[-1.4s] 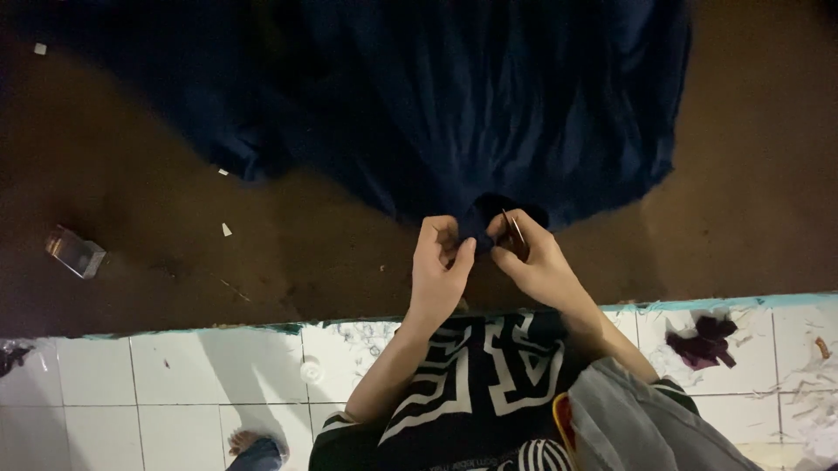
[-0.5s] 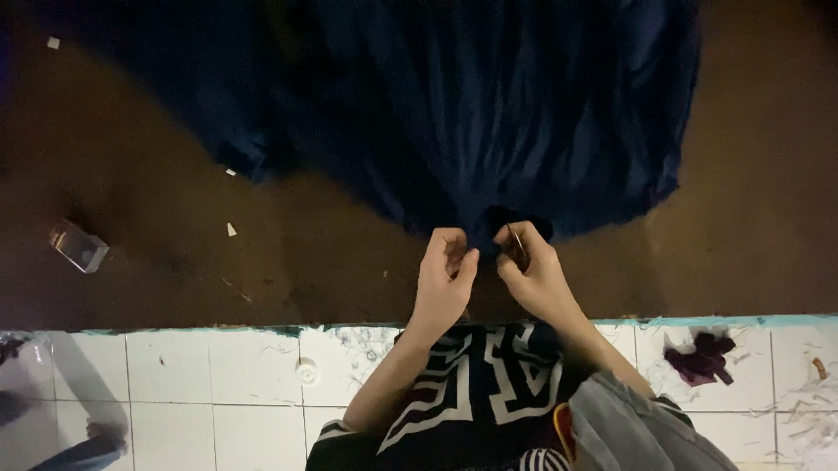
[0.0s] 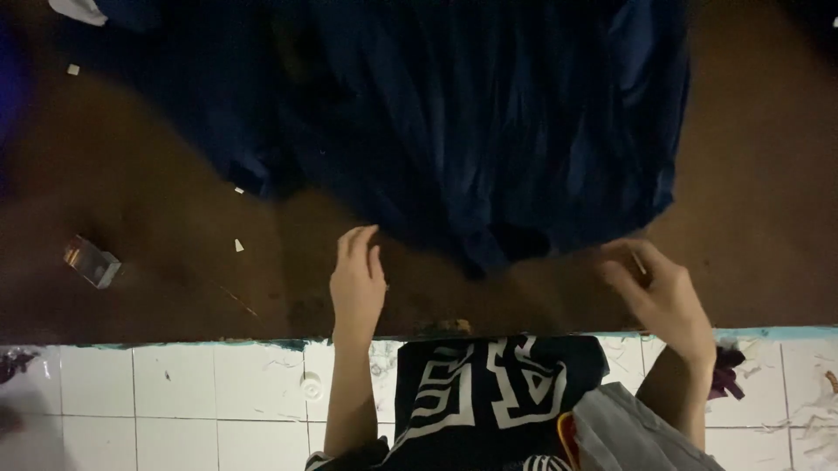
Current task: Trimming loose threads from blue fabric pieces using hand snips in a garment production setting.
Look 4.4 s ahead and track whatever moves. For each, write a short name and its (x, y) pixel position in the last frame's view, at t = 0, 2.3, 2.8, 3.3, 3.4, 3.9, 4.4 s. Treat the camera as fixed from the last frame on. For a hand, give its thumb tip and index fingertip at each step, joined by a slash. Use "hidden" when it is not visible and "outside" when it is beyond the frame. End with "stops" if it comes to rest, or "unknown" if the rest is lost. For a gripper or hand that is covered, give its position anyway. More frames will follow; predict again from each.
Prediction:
navy blue long-sleeved shirt: (498, 105) hidden hidden (490, 112) (490, 112) (490, 112) (513, 134)
thread snips with yellow handle: (639, 266) hidden hidden hidden hidden (739, 162) hidden

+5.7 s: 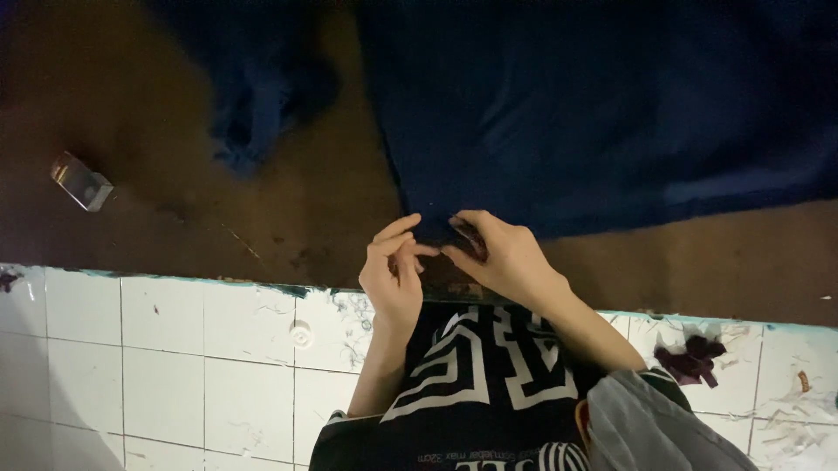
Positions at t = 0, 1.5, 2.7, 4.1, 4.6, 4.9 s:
navy blue long-sleeved shirt: (589, 98) (572, 93) (570, 96) (613, 88) (617, 94) (622, 95)
thread snips with yellow handle: (469, 239) (441, 239) (466, 230) (536, 218) (543, 208) (536, 202)
left hand: (400, 240)/(409, 241) (400, 250)/(410, 253) (412, 244)/(394, 234) (459, 227)/(466, 225) (481, 243)/(483, 225) (476, 242)/(480, 235)
right hand: (450, 247)/(456, 215) (435, 246)/(440, 235) (458, 226)/(456, 222) (511, 216)/(505, 184) (519, 197)/(511, 197) (510, 192)/(506, 189)

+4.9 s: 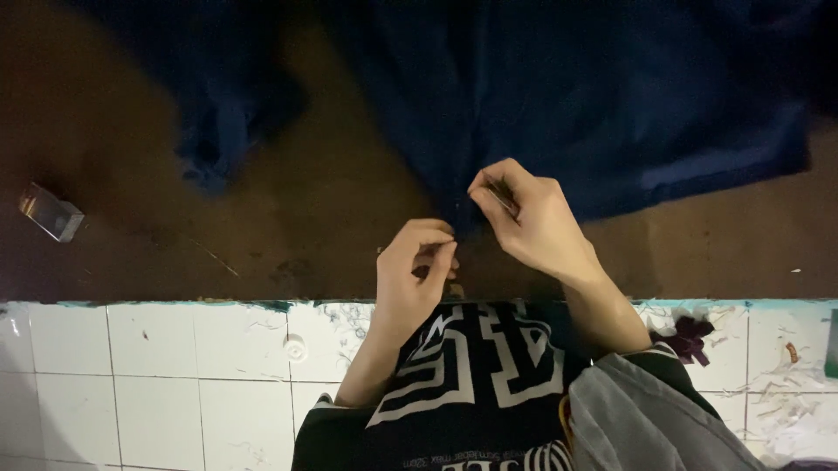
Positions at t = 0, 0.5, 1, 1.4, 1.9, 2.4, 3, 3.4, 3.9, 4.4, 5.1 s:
navy blue long-sleeved shirt: (570, 92) (563, 91) (564, 92) (565, 93) (566, 90) (550, 91) (563, 98) (559, 96) (567, 98) stops
thread snips with yellow handle: (504, 200) (494, 219) (471, 249) (474, 248) (509, 214) (536, 227) (567, 214) (557, 220) (550, 222) (535, 231) (496, 272)
left hand: (449, 243)/(452, 237) (429, 231)/(433, 232) (434, 240)/(438, 240) (433, 242)/(438, 242) (357, 238)/(363, 236) (391, 239)/(384, 207) (450, 233)/(457, 228) (472, 218)/(478, 211) (461, 213)/(465, 220) (454, 214)/(458, 221) (460, 212)/(462, 208)
right hand: (479, 192)/(474, 189) (477, 237)/(492, 215) (466, 255)/(473, 246) (469, 255)/(475, 246) (483, 223)/(480, 210) (504, 231)/(500, 225) (528, 218)/(531, 214) (521, 224)/(523, 220) (520, 226)/(513, 227) (508, 228)/(513, 210) (488, 283)/(491, 259)

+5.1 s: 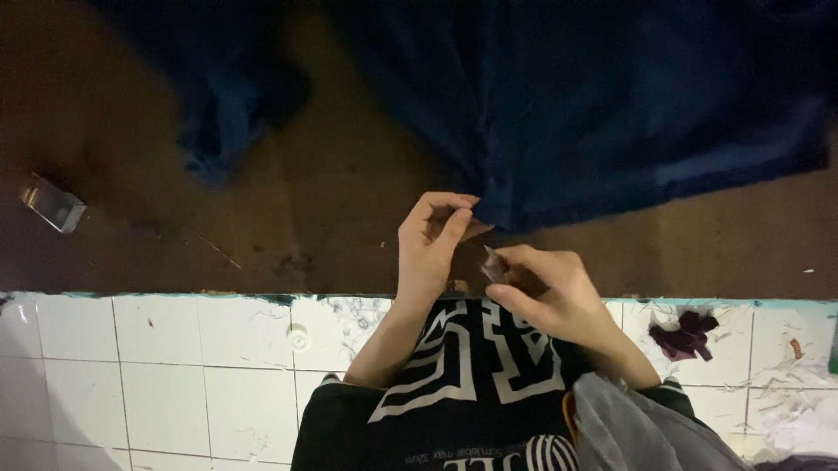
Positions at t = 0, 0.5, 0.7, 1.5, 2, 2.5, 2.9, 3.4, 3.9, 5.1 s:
navy blue long-sleeved shirt: (576, 92) (578, 94) (578, 95) (576, 96) (589, 91) (601, 93) (602, 98) (585, 91) (533, 96) (523, 75)
thread snips with yellow handle: (500, 270) (493, 245) (493, 243) (535, 243) (617, 196) (633, 196) (635, 196) (571, 228) (744, 226) (735, 192)
left hand: (465, 208)/(466, 204) (464, 214)/(467, 216) (466, 218)/(467, 222) (428, 237)/(432, 237) (334, 259)/(290, 240) (451, 223)/(435, 179) (505, 229)/(499, 191) (516, 235)/(514, 203) (286, 236)/(282, 223) (265, 225)/(264, 209)
right hand: (492, 281)/(496, 256) (494, 239)/(487, 280) (493, 237)/(482, 272) (516, 235)/(506, 219) (599, 189)/(591, 189) (639, 189)/(625, 176) (637, 190)/(639, 180) (546, 234)/(538, 219) (732, 205)/(732, 224) (726, 197)/(738, 193)

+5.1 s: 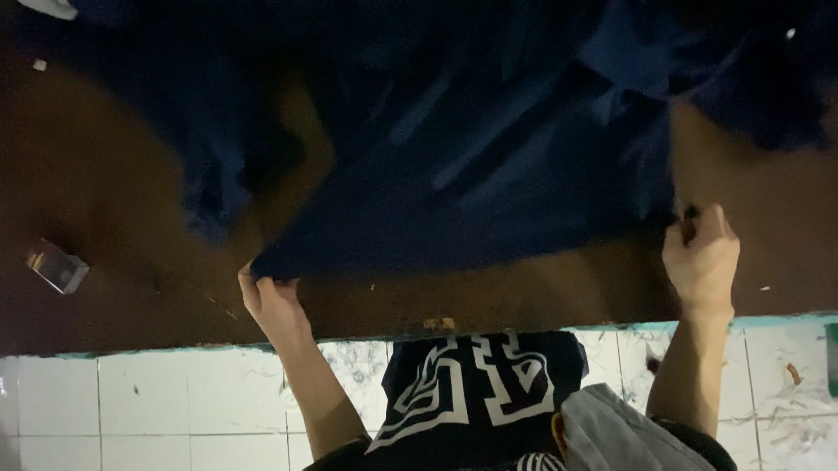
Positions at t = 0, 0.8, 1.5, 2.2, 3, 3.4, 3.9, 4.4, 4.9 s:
navy blue long-sleeved shirt: (491, 131) (489, 125) (472, 120) (456, 115) (468, 109) (468, 114) (483, 119) (503, 106) (488, 115)
thread snips with yellow handle: (689, 220) (670, 235) (768, 171) (614, 150) (743, 135) (661, 171) (660, 190) (711, 190) (770, 191)
left hand: (264, 274)/(263, 259) (267, 272)/(276, 258) (262, 211)/(263, 197) (285, 224)/(263, 188) (280, 252)/(278, 238) (220, 233)/(205, 217) (234, 183)/(229, 185) (507, 252)/(501, 208) (498, 243)/(502, 210)
right hand: (682, 225)/(691, 220) (661, 242)/(681, 262) (745, 159)/(739, 164) (605, 163)/(605, 136) (715, 138)/(738, 122) (640, 177)/(661, 155) (644, 196)/(664, 168) (777, 182)/outside (750, 183)/(739, 195)

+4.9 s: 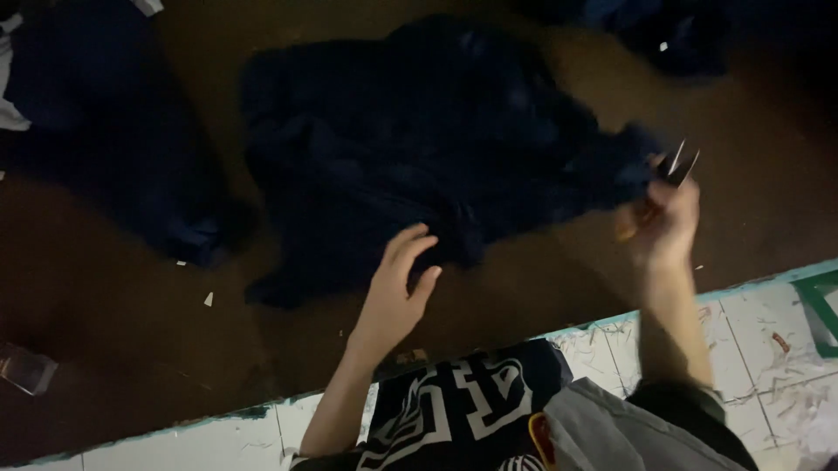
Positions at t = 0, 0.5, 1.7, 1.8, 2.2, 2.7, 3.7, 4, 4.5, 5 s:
thread snips with yellow handle: (669, 177) (546, 237) (509, 292) (499, 290) (480, 280) (480, 278) (473, 280) (471, 279) (519, 269) (690, 209)
left hand: (435, 265)/(434, 234) (473, 292)/(479, 263) (428, 249)/(433, 251) (431, 256)/(436, 258) (445, 275)/(449, 278) (449, 280)/(451, 281) (453, 284)/(456, 289) (457, 287)/(460, 292) (451, 285)/(453, 288) (545, 333)/(535, 320)
right hand: (651, 173)/(646, 184) (534, 245)/(529, 257) (495, 296)/(508, 275) (488, 298)/(502, 281) (475, 290)/(489, 280) (475, 286)/(485, 278) (465, 285)/(481, 284) (464, 285)/(477, 280) (494, 269)/(500, 237) (663, 192)/(673, 186)

